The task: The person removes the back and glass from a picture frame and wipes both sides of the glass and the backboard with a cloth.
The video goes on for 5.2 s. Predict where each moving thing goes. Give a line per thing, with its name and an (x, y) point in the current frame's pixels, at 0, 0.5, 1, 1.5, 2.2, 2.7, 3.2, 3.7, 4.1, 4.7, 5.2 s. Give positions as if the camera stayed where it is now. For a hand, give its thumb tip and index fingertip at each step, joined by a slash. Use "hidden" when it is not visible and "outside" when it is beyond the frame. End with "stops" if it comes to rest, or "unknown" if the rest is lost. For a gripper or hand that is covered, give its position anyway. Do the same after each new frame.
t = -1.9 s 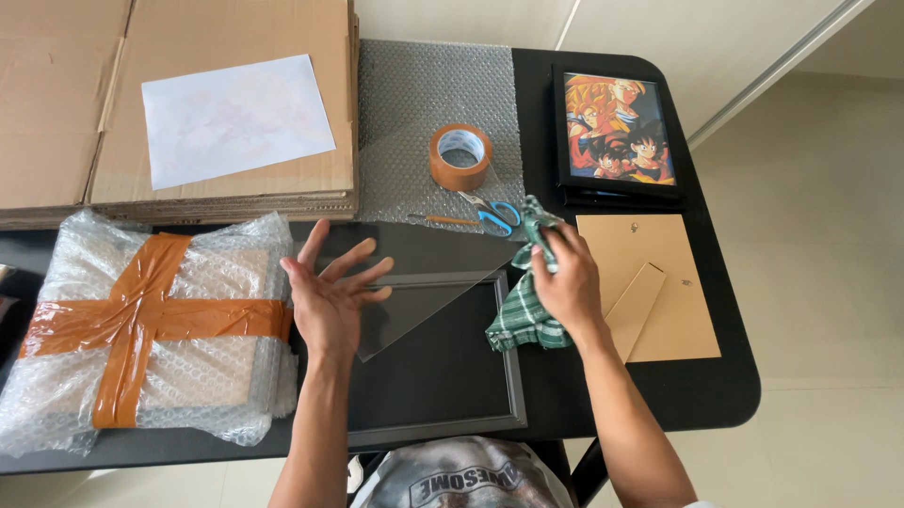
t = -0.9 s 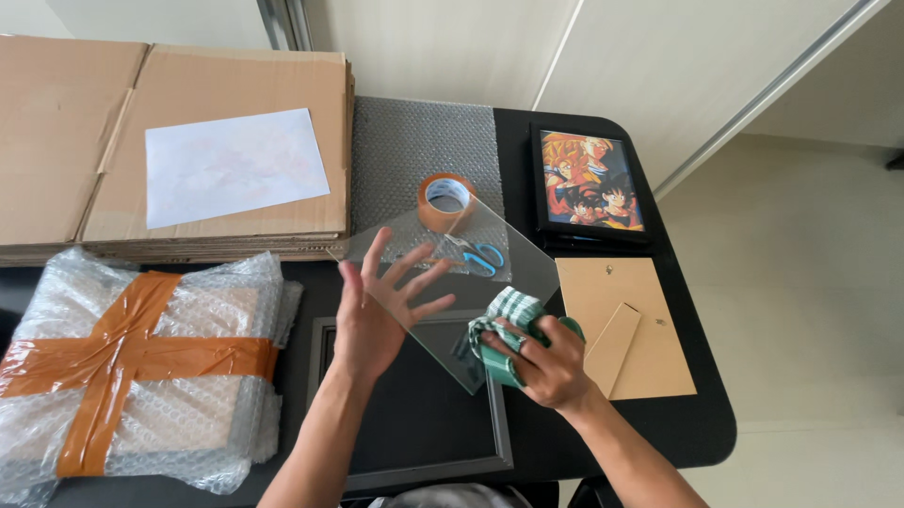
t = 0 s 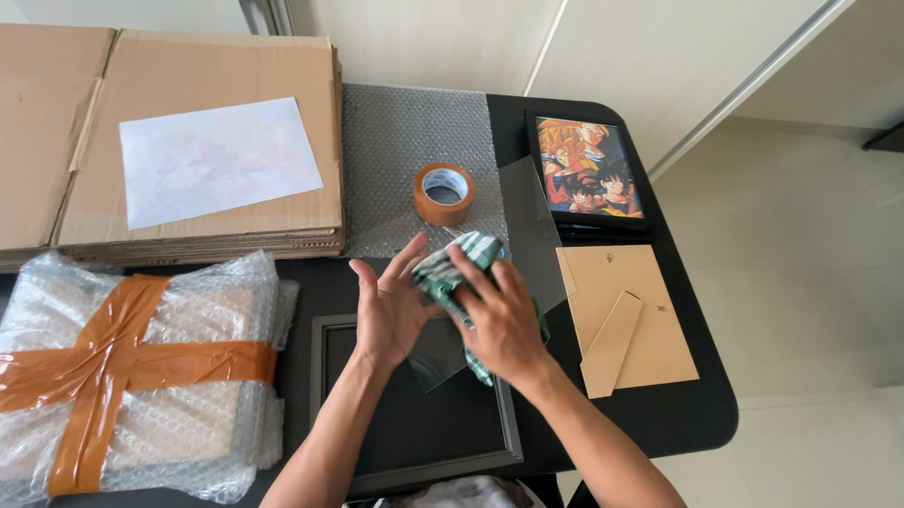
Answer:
clear glass pane: (466, 265) (465, 283) (465, 303) (456, 300) (447, 301) (425, 305) (405, 289) (397, 286) (414, 279) (420, 275) (428, 271)
green plaid cloth: (473, 289) (436, 307) (418, 303) (438, 308) (514, 286) (528, 280) (513, 296) (511, 300) (514, 303) (528, 319) (520, 297)
left hand: (346, 263)/(425, 236) (349, 270)/(418, 246) (333, 280)/(402, 251) (323, 288)/(406, 260) (311, 304)/(386, 267) (293, 312)/(366, 267) (263, 302)/(332, 253) (256, 303)/(322, 250) (280, 287)/(342, 242) (303, 266)/(357, 235) (321, 261)/(380, 235)
right hand: (447, 307)/(454, 298) (415, 323)/(411, 322) (399, 310)/(393, 306) (419, 316)/(415, 315) (496, 284)/(488, 281) (511, 281)/(499, 267) (505, 306)/(486, 299) (507, 309)/(488, 292) (508, 314)/(489, 301) (523, 327)/(512, 315) (514, 304)/(498, 289)

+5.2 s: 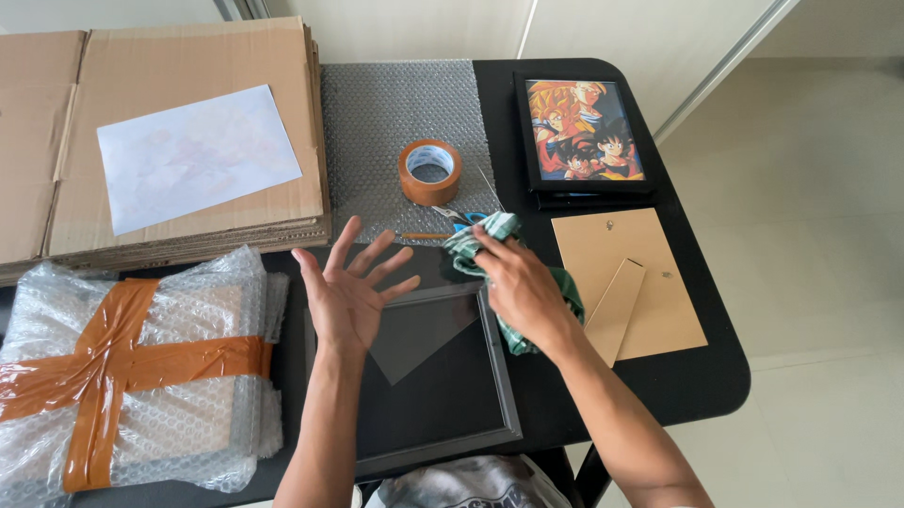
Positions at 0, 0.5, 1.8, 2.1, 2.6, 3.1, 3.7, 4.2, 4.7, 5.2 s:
clear glass pane: (405, 254) (412, 251) (412, 249) (410, 252) (437, 264) (435, 268) (409, 262) (384, 263) (387, 257) (396, 273)
green plaid cloth: (506, 274) (502, 276) (482, 312) (439, 345) (413, 303) (426, 295) (405, 333) (500, 277) (413, 325) (456, 248)
left hand: (290, 253)/(354, 220) (300, 255)/(360, 223) (286, 253)/(347, 215) (287, 262)/(344, 217) (312, 280)/(382, 227) (307, 280)/(366, 240) (276, 271)/(339, 224) (249, 282)/(316, 229) (256, 290)/(316, 228) (270, 299)/(335, 239)
right hand: (500, 282)/(482, 267) (495, 290)/(478, 273) (479, 326)/(458, 313) (426, 363)/(421, 367) (380, 310)/(361, 301) (405, 287)/(397, 288) (395, 348)/(384, 347) (505, 271)/(485, 257) (405, 325)/(393, 330) (450, 216)/(423, 193)

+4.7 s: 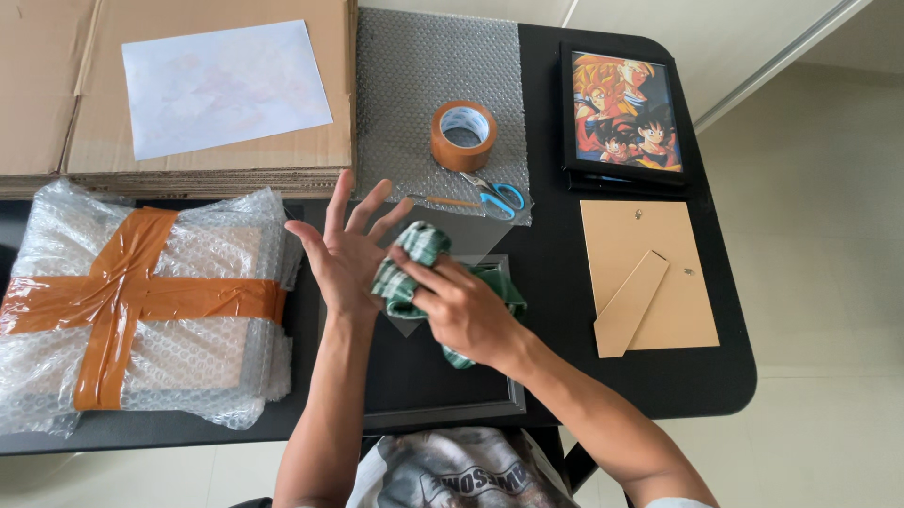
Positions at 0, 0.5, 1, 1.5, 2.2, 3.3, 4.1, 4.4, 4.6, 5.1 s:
clear glass pane: (420, 214) (428, 231) (436, 200) (509, 178) (493, 176) (436, 231) (413, 265) (462, 260) (440, 252) (425, 254)
green plaid cloth: (438, 286) (491, 214) (546, 271) (547, 276) (538, 316) (439, 313) (619, 242) (499, 234) (440, 301) (441, 323)
left hand: (286, 230)/(350, 176) (299, 242)/(369, 189) (283, 235)/(341, 181) (345, 211)/(353, 190) (369, 151)/(427, 119) (305, 233)/(343, 176) (268, 267)/(318, 216) (339, 261)/(393, 209) (311, 254)/(355, 205) (300, 255)/(344, 204)
right hand: (431, 285)/(417, 290) (490, 180)/(465, 152) (524, 213)/(535, 197) (537, 215)/(554, 223) (516, 324)/(511, 324) (427, 330)/(420, 319) (615, 235)/(603, 212) (467, 253)/(454, 218) (403, 332)/(391, 316) (424, 343)/(405, 333)

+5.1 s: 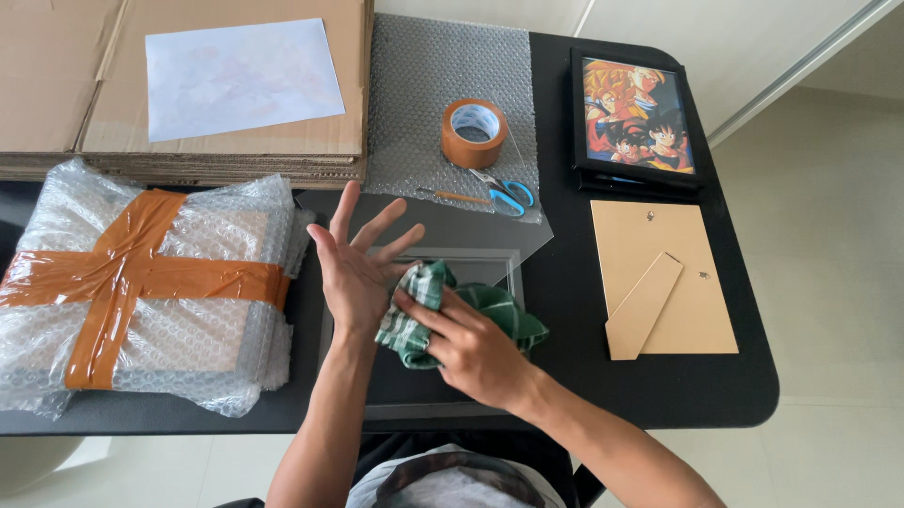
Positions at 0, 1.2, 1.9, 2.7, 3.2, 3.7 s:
clear glass pane: (435, 237) (436, 249) (410, 186) (709, 288) (674, 290) (671, 285)
green plaid cloth: (449, 316) (549, 228) (500, 321) (480, 316) stops
left hand: (308, 228)/(354, 184) (311, 245)/(351, 204) (256, 247)/(281, 194) (618, 315)/(612, 287) (601, 326)/(589, 309) (602, 327)/(588, 311)
right hand: (431, 331)/(412, 319) (548, 207)/(537, 174) (445, 325)/(453, 293) (784, 318)/(766, 305) (725, 298)/(721, 297) (715, 304)/(739, 309)

